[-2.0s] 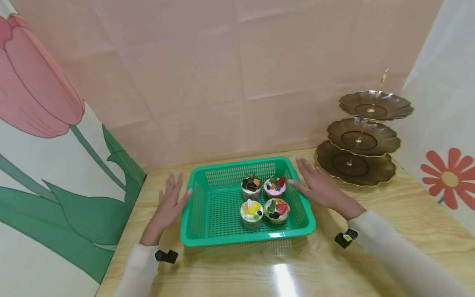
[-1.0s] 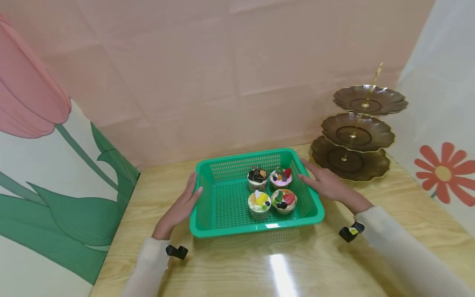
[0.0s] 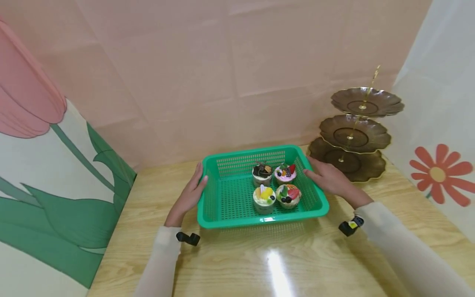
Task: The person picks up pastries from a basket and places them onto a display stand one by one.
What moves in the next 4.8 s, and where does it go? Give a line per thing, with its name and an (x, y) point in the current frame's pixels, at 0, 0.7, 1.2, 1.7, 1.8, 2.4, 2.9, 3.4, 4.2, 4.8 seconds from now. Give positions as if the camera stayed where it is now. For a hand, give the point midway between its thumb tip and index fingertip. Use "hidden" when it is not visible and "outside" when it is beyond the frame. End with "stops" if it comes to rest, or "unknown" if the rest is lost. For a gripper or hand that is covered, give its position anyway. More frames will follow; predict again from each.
pink frosted cupcake: (286, 174) (286, 174) (276, 172) (276, 172) (276, 171) (274, 170) (276, 165) (283, 159) (308, 139) (337, 115)
right hand: (313, 162) (292, 168) (289, 172) (292, 175) (291, 175) (290, 172) (293, 170) (303, 161) (329, 135) (351, 116)

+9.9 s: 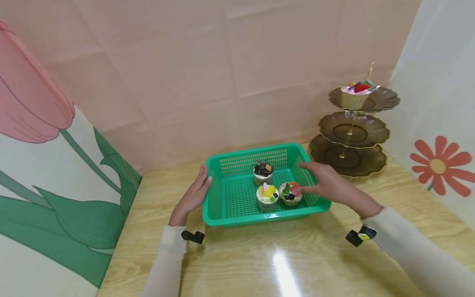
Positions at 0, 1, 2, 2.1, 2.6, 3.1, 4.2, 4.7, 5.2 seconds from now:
cupcake with red fruit, dark berries and green leaf: (291, 194) (290, 193) (290, 192) (289, 191) (290, 189) (295, 179) (346, 142) (368, 126) (390, 104)
right hand: (307, 177) (304, 192) (304, 194) (304, 193) (304, 189) (305, 180) (354, 145) (377, 128) (404, 108)

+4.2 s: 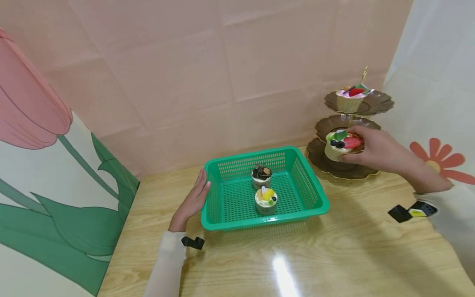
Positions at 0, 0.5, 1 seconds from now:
cupcake with red fruit, dark berries and green leaf: (342, 144) (363, 128) (384, 106)
right hand: (350, 147) (372, 130) (398, 111)

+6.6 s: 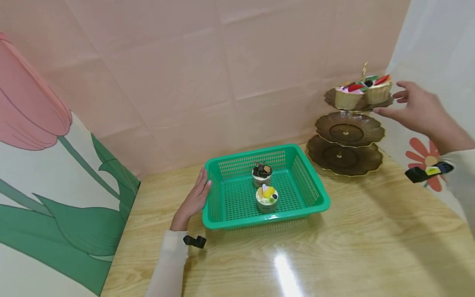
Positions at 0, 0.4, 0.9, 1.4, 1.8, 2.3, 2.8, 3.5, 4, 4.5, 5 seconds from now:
right hand: (398, 95) (385, 109) (341, 148) (308, 176) (293, 184) (280, 189) (276, 193) stops

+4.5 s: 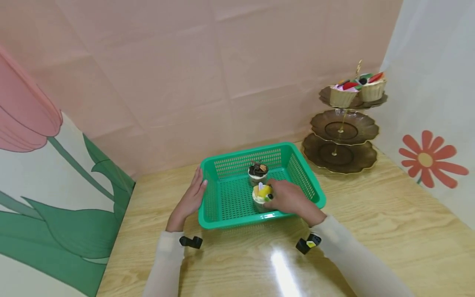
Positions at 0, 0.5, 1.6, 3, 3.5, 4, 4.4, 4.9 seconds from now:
cupcake with yellow fruit: (263, 196) (262, 193) (268, 176) (307, 140) (321, 132) (328, 127) (331, 125) (333, 124)
right hand: (274, 196) (273, 193) (279, 177) (318, 140) (331, 130) (337, 127) (338, 124) (339, 123)

